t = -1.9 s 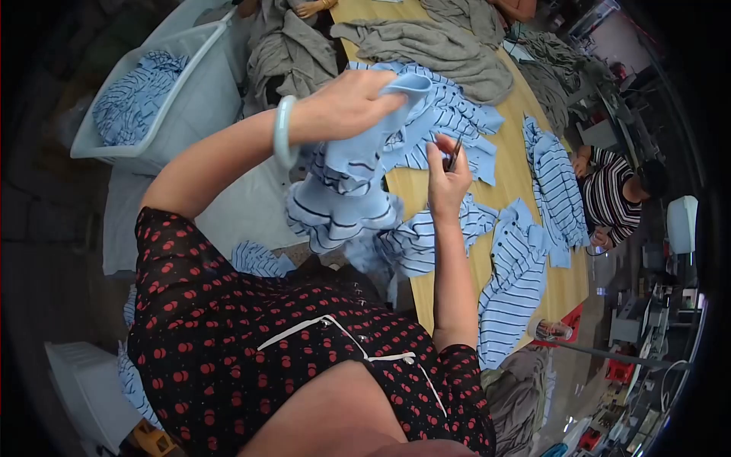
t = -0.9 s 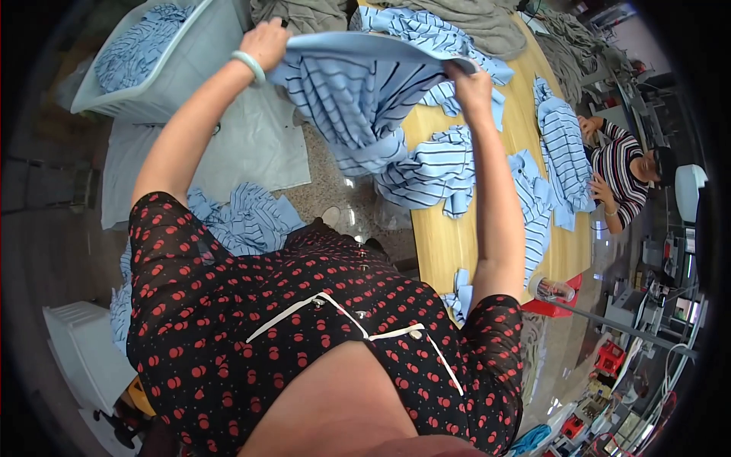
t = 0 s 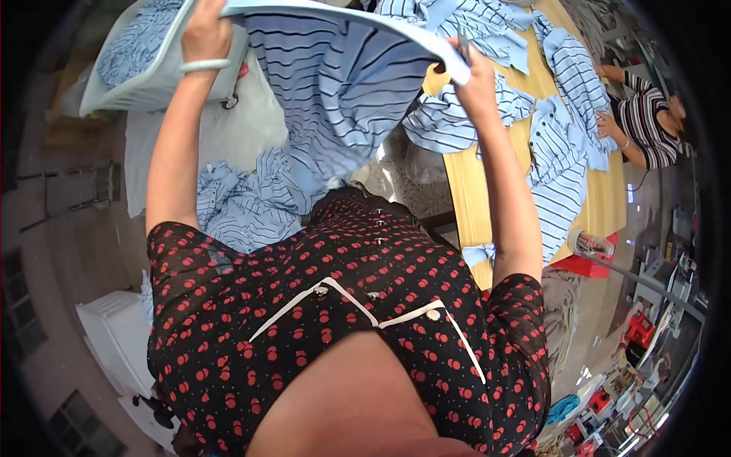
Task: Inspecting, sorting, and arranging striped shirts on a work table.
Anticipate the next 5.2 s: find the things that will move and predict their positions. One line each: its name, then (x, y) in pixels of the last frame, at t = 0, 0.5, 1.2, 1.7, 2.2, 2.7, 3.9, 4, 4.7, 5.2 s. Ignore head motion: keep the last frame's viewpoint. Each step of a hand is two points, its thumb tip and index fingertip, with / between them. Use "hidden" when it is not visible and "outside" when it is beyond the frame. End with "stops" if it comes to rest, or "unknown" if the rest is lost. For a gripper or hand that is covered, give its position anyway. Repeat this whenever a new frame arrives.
light blue striped shirt: (331, 80) (365, 162) (562, 340) (548, 214) stops
light blue striped shirt: (451, 118) (451, 118) (451, 118) (477, 120) (478, 122) (593, 87) (490, 129) (490, 124) (594, 112) (609, 171)
small metal thread snips: (465, 50) hidden hidden hidden hidden (634, 173) (503, 190) (503, 197) (655, 152) (675, 222)
left hand: (224, 8)/outside (350, 103)/(366, 103) (481, 86)/(476, 88) (489, 92)/(465, 74) (479, 92)/(477, 92) (558, 68)/(573, 61) (462, 65)/(450, 68) (465, 76)/(452, 78) (566, 136)/(564, 93) (573, 91)/(584, 98)
right hand: (445, 54)/(436, 45) (454, 192)/(452, 177) (658, 367)/(666, 359) (593, 174)/(605, 176) (526, 118)/(526, 123) (622, 161)/(623, 165) (497, 185)/(500, 194) (500, 191)/(499, 201) (647, 145)/(640, 141) (697, 223)/(692, 224)

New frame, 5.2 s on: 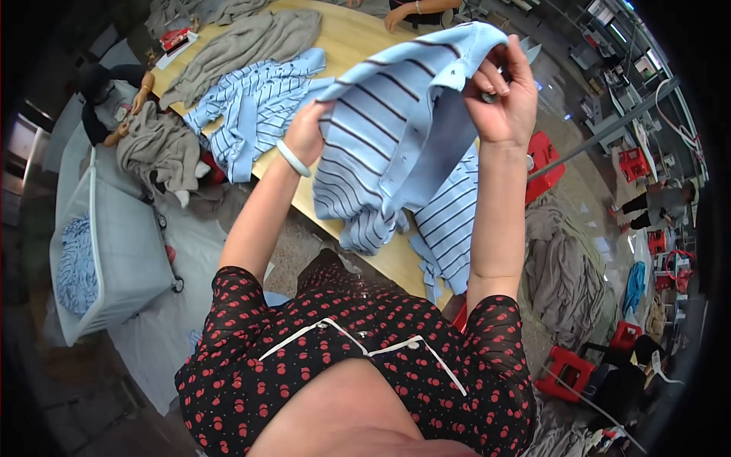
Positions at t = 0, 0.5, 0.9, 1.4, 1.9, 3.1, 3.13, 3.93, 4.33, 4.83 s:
light blue striped shirt: (388, 137) (367, 168) (345, 181) (348, 185) (357, 144) (375, 188) (374, 188) (368, 185) stops
small metal thread snips: (493, 82) (420, 70) (368, 76) hidden hidden (419, 145) (418, 142) (395, 155) (401, 150) (409, 151)
left hand: (330, 103)/(345, 95) (366, 127)/(342, 103) (332, 131)/(343, 118) (346, 109)/(343, 109) (303, 63)/(310, 61) (377, 161)/(386, 167) (377, 158)/(385, 164) (378, 149)/(384, 156) (381, 146)/(386, 153) (367, 153)/(372, 160)
right hand: (516, 43)/(509, 53) (402, 67)/(393, 71) (357, 84)/(357, 94) (366, 118)/(358, 118) (346, 180)/(357, 174) (406, 143)/(413, 144) (407, 145)/(415, 145) (395, 161)/(401, 153) (392, 157)/(400, 149) (398, 153)/(407, 146)

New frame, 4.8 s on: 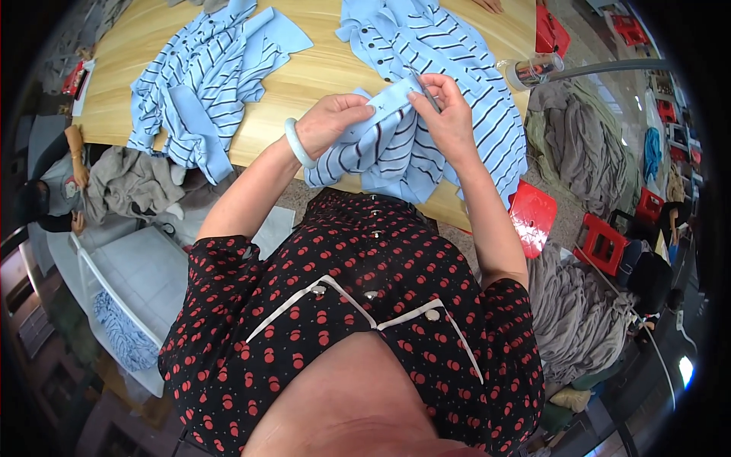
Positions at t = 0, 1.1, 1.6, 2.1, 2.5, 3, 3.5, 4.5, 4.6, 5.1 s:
small metal thread snips: (426, 91) (406, 103) (432, 87) (402, 104) (398, 114) (394, 81) (420, 49) (393, 91) (397, 90) (401, 84)
left hand: (370, 111)/(380, 116) (373, 105)/(378, 110) (371, 118)/(377, 125) (369, 99)/(374, 106) (372, 103)/(375, 110) (383, 102)/(381, 110) (360, 104)/(369, 107) (360, 82)/(367, 92) (360, 83)/(367, 93) (366, 90)/(370, 104)
right hand: (412, 99)/(420, 83) (400, 117)/(405, 98) (412, 90)/(419, 74) (398, 117)/(405, 98) (397, 126)/(403, 109) (393, 96)/(399, 78) (405, 60)/(415, 43) (388, 100)/(395, 85) (390, 99)/(396, 84) (386, 96)/(387, 70)

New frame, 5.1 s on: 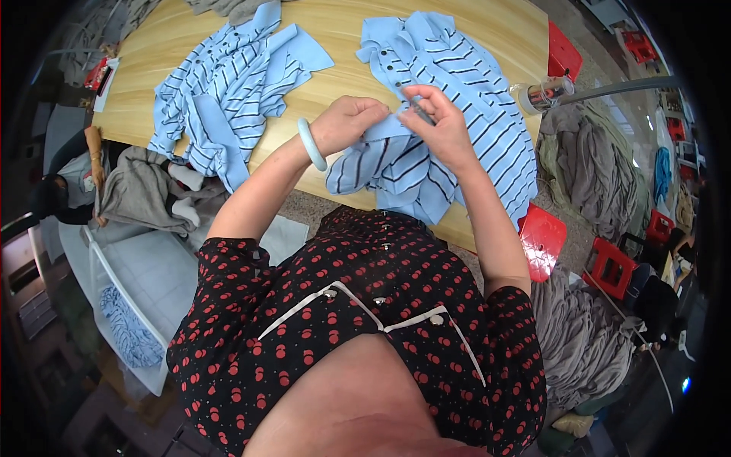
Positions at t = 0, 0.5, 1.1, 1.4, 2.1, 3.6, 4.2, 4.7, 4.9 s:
light blue striped shirt: (391, 160) (393, 157) (388, 160) (388, 161) (381, 145) (354, 176) (353, 161) (335, 165) (346, 173)
small metal thread snips: (417, 109) (435, 93) (393, 116) (393, 126) (445, 170) (377, 119) (367, 114) (357, 109) (361, 109)
left hand: (384, 112)/(387, 126) (370, 124)/(372, 134) (371, 118)/(371, 126) (368, 119)/(371, 126) (361, 156)/(348, 153) (290, 142)/(304, 140) (294, 118)/(314, 113) (268, 114)/(295, 107) (287, 112)/(305, 111)
right hand: (402, 119)/(405, 94) (419, 98)/(425, 81) (396, 132)/(400, 112) (394, 136)/(398, 121) (434, 169)/(442, 167) (362, 135)/(366, 108) (360, 141)/(357, 122) (332, 136)/(340, 102) (334, 156)/(329, 120)

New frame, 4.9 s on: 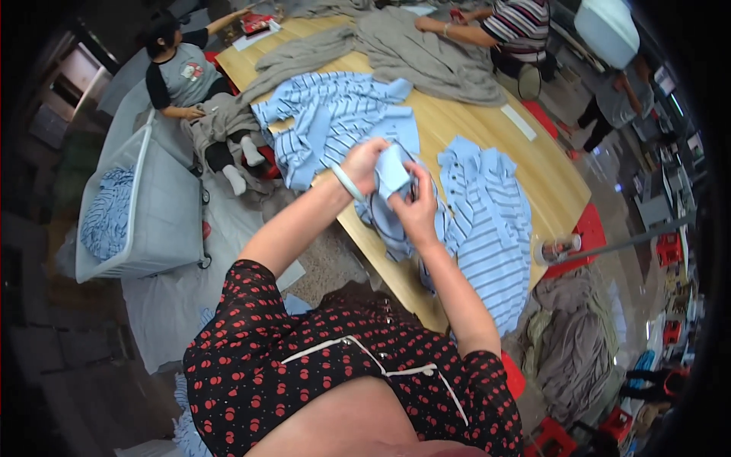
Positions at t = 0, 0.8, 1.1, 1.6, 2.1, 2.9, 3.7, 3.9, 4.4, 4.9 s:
light blue striped shirt: (397, 206) (405, 222) (398, 211) (388, 218) (385, 233) (367, 235) (354, 223) (360, 219) (347, 224) (365, 266)
small metal thread snips: (431, 174) (441, 180) (428, 180) hidden hidden (348, 250) (345, 241) (357, 229) (350, 237) (420, 193)
left hand: (391, 144)/(402, 151) (412, 193)/(406, 179) (404, 170)/(405, 169) (353, 200)/(349, 195) (376, 247)/(381, 250) (396, 201)/(393, 186) (395, 188)/(396, 174) (433, 158)/(432, 142) (393, 188)/(394, 170) (331, 291)/(336, 282)
right hand: (398, 189)/(411, 166) (436, 177)/(439, 168) (411, 183)/(425, 166) (389, 227)/(392, 218) (339, 267)/(337, 258) (339, 266)/(336, 255) (339, 259)/(332, 244) (346, 244)/(340, 235) (339, 257)/(332, 253) (409, 202)/(404, 205)

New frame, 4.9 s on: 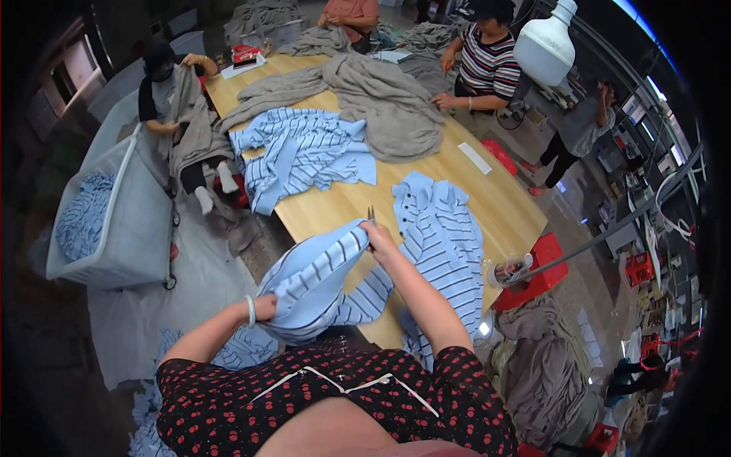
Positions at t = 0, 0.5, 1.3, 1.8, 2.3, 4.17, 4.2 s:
light blue striped shirt: (318, 283) (280, 270) (229, 251) (222, 247) (158, 227) (392, 252) (409, 261)
small metal thread snips: (371, 217) (330, 225) (266, 214) (205, 172) hidden hidden hidden
left hand: (286, 306)/(291, 299) (217, 231)/(223, 232) (195, 211)/(194, 205) (188, 255)/(187, 248) (74, 214)/(70, 202) (377, 108)/(400, 96) (390, 92)/(408, 83)
right hand: (360, 225)/(356, 228) (319, 239)/(325, 241) (251, 222)/(254, 223) (195, 189)/(194, 189) (238, 109)/(232, 97) (413, 354)/(404, 319) (432, 356)/(426, 320)

